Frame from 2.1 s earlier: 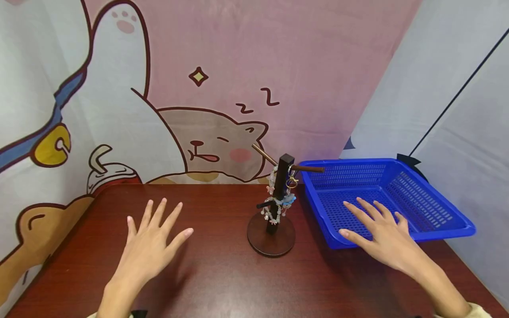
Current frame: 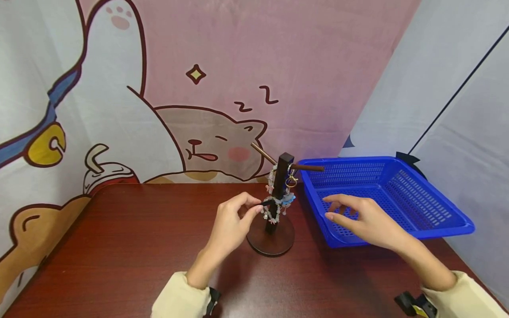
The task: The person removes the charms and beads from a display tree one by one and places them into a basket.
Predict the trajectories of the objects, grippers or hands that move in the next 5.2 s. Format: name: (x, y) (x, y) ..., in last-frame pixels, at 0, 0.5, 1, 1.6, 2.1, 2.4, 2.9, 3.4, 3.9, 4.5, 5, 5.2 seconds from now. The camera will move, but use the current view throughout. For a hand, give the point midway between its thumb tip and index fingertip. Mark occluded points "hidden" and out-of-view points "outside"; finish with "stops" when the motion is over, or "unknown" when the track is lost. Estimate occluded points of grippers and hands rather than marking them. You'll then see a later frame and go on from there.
gold keyring with blue charm: (290, 188) (290, 188) (290, 188) (290, 190) (297, 190) (304, 190) (311, 191) (318, 192) (327, 193) (341, 203) (345, 218) (343, 223)
right hand: (331, 209) (317, 192) (301, 178) (300, 179) (308, 181) (316, 182) (324, 187) (332, 187) (341, 188) (356, 197) (358, 212) (357, 216)

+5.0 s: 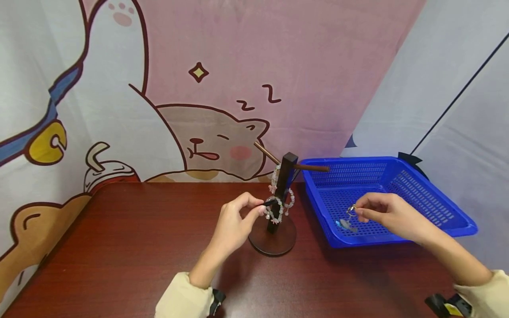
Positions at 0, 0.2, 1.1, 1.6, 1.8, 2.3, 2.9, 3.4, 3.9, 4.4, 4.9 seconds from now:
gold keyring with blue charm: (348, 218) (346, 223) (341, 230) stops
right hand: (361, 213) (360, 217) (355, 208) (340, 201) (331, 200) (307, 202) (300, 202) (298, 204) (297, 204) (300, 201) (306, 196)

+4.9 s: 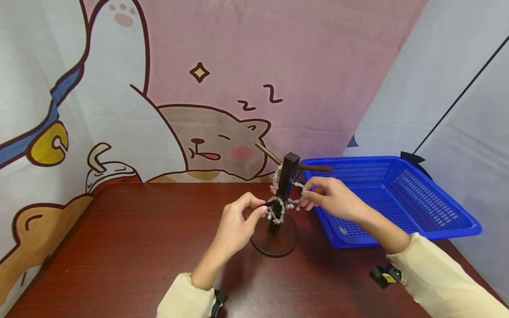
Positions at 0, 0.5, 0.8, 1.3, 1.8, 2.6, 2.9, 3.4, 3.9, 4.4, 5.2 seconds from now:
pale bead bracelet with pink and white charms: (296, 194) (299, 187) (303, 183) (306, 179) (309, 177) (310, 172) (313, 170) (319, 175) (332, 182) (345, 196) (345, 217)
right hand: (308, 196) (313, 189) (316, 184) (320, 181) (322, 177) (327, 173) (328, 173) (336, 175) (349, 183) (362, 197) (362, 217)

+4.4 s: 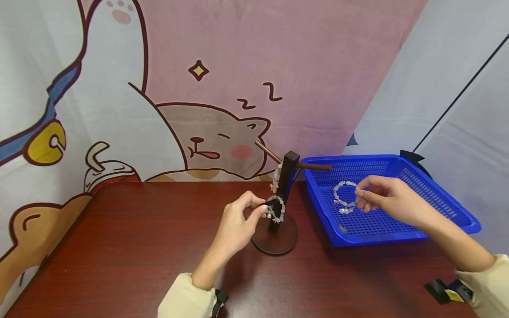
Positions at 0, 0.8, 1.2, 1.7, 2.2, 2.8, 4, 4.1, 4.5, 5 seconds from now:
pale bead bracelet with pink and white charms: (346, 195) (346, 216) hidden hidden hidden hidden hidden hidden hidden hidden
left hand: (272, 206) (272, 206) (272, 206) (272, 206) (272, 206) (271, 206) (272, 206) (271, 206) (269, 204) (263, 199)
right hand: (362, 195) (362, 216) (363, 214) (356, 202) (335, 191) (318, 176) (307, 169) (307, 169) (310, 170) (314, 176)

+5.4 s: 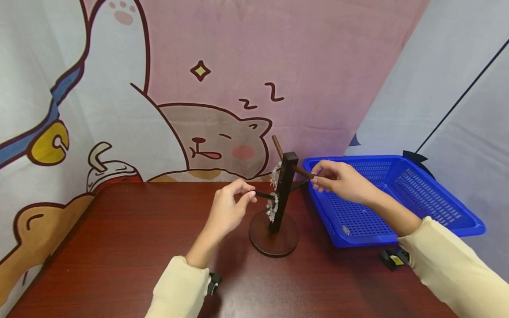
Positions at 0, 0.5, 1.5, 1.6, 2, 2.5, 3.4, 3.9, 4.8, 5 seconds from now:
pale bead bracelet with dangling charms: (276, 176) (278, 175) (283, 175) (283, 175) (283, 175) (283, 175) (283, 175) (292, 175) stops
left hand: (260, 193) (256, 187) (255, 180) (256, 178) (279, 184) (293, 180) (293, 180) (286, 174) (263, 162) (260, 160)
right hand: (319, 181) (319, 188) (317, 194) (317, 194) (317, 194) (317, 195) (317, 195) (318, 197) (307, 207) (305, 209)

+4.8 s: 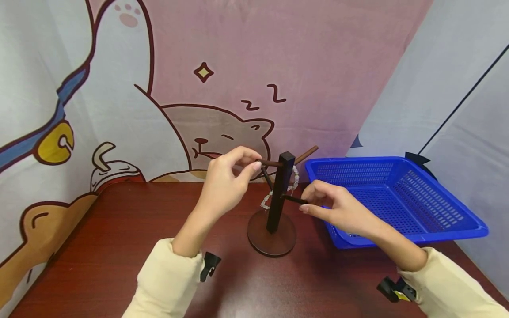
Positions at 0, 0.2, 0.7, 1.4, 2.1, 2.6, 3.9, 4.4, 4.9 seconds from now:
pale bead bracelet with dangling charms: (293, 178) (292, 179) (295, 181) (293, 181) (293, 181) (292, 182) (297, 178) (305, 174) (314, 172)
left hand: (265, 162) (262, 161) (262, 153) (260, 149) stops
right hand: (309, 207) (307, 209) (303, 211) (299, 209) (303, 188) (298, 185) (312, 180) (322, 176) (330, 172)

